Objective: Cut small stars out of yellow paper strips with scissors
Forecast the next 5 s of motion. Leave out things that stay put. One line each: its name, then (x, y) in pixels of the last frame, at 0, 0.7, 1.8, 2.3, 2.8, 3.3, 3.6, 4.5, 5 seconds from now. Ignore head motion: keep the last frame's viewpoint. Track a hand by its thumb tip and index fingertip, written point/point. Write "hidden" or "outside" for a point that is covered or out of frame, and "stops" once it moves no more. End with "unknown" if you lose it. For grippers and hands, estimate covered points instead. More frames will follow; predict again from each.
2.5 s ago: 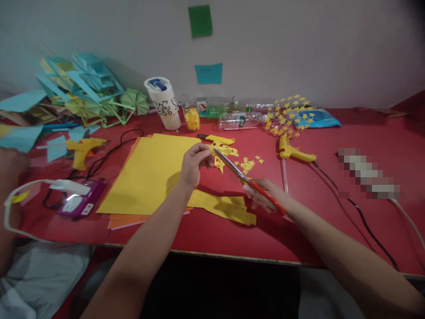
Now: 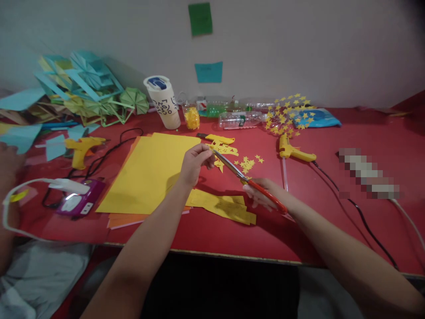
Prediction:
red-handled scissors: (246, 179) (245, 179) (245, 178) (245, 178) (246, 177) (246, 176) (260, 162) (279, 152) (280, 152)
yellow paper scrap with star cutouts: (211, 149) (210, 149) (213, 149) (213, 149) (213, 150) (209, 177) (209, 177) (211, 175) (212, 174)
small yellow paper star: hidden hidden hidden hidden hidden (214, 153) (217, 156) (241, 161) hidden
left hand: (212, 152)/(210, 156) (212, 152)/(210, 154) (217, 155)/(213, 160) (217, 155)/(213, 159) (215, 154)/(212, 158) (214, 154)/(211, 158) (217, 155)/(215, 160) (240, 161)/(235, 161) (215, 175)/(209, 168)
right hand: (235, 190)/(250, 196) (234, 190)/(249, 196) (235, 187)/(249, 197) (234, 187)/(250, 196) (236, 187)/(251, 195) (237, 185)/(251, 194) (252, 167)/(255, 180) (268, 152)/(268, 165) (267, 152)/(268, 165)

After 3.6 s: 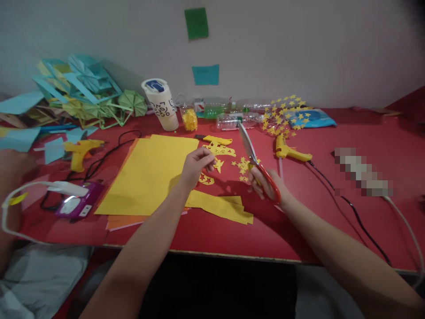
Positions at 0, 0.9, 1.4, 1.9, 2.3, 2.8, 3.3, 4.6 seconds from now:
red-handled scissors: (256, 162) (274, 152) (275, 152) (273, 152) (272, 155) (272, 155) (257, 166) (244, 177)
yellow paper scrap with star cutouts: (206, 179) (209, 176) (210, 175) (213, 152) (213, 152) (213, 152) (213, 152) hidden
small yellow paper star: (214, 157) (238, 162) hidden hidden hidden hidden hidden hidden
long yellow paper strip: (219, 206) (219, 206) (219, 206) (219, 206) (222, 203) (218, 185) (225, 189) (204, 172)
left hand: (214, 157)/(212, 161) (237, 162)/(232, 162) (213, 176)/(206, 169) (230, 187)/(225, 178) (230, 204)/(224, 202) (228, 185)/(220, 187) (239, 191)/(243, 187) (211, 150)/(212, 155)
right hand: (248, 168)/(251, 181) (264, 152)/(264, 165) (263, 152)/(264, 165) (262, 153)/(263, 165) (258, 155)/(262, 167) (256, 159)/(259, 170) (241, 176)/(252, 183) (234, 189)/(252, 192)

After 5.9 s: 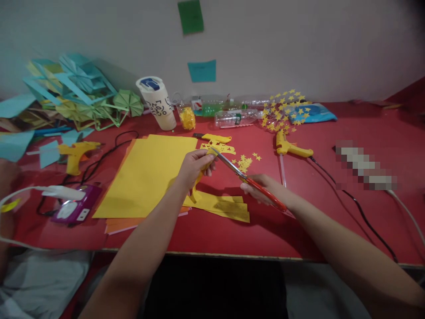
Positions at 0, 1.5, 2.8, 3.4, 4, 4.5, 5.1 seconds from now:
long yellow paper strip: (198, 177) (193, 180) (193, 180) (217, 179) (218, 179) (219, 179) (201, 176)
left hand: (214, 156)/(215, 161) (213, 160)/(213, 166) (212, 157)/(210, 159) (215, 155)/(209, 159) (215, 155)/(210, 159) (214, 154)/(210, 159) (211, 153)/(207, 156)

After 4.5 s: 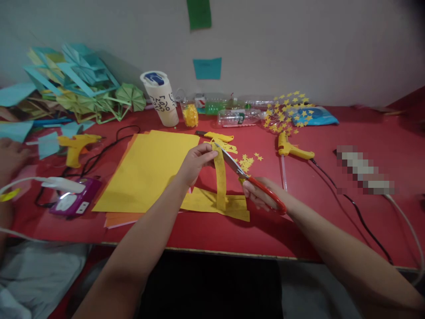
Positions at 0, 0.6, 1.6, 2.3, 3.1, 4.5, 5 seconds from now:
long yellow paper strip: (221, 177) (204, 173) (200, 153) (170, 141) (170, 133) (170, 132) (172, 128)
left hand: (217, 152)/(213, 157) (215, 151)/(210, 153) (221, 149)/(226, 160) (208, 143)/(211, 158) (208, 145)/(212, 159) (209, 145)/(215, 150) (209, 146)/(213, 157)

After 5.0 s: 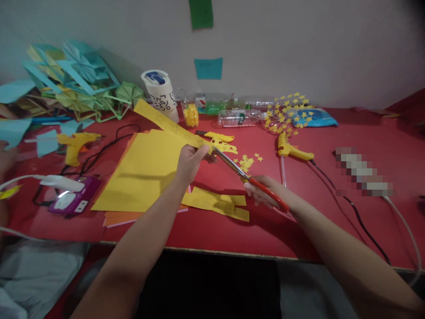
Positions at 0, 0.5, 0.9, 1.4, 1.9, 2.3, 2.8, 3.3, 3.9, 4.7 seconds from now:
long yellow paper strip: (173, 128) (174, 126) (175, 126) (172, 144) (176, 159) (177, 160) (177, 160) (177, 159) (176, 136) (202, 109)
left hand: (209, 146)/(213, 157) (209, 147)/(212, 157) (208, 147)/(212, 156) (210, 146)/(211, 151) (213, 146)/(213, 150) (214, 147)/(213, 150) (214, 146)/(212, 150) (213, 147)/(212, 150) (212, 145)/(214, 152) (207, 145)/(203, 131)

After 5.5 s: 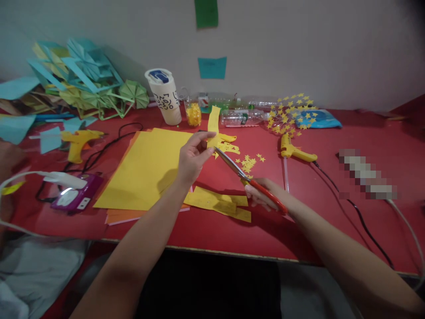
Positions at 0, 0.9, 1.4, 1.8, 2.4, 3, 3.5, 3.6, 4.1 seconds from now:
long yellow paper strip: (213, 127) (215, 126) (215, 128) (215, 126) (209, 126) (202, 123) stops

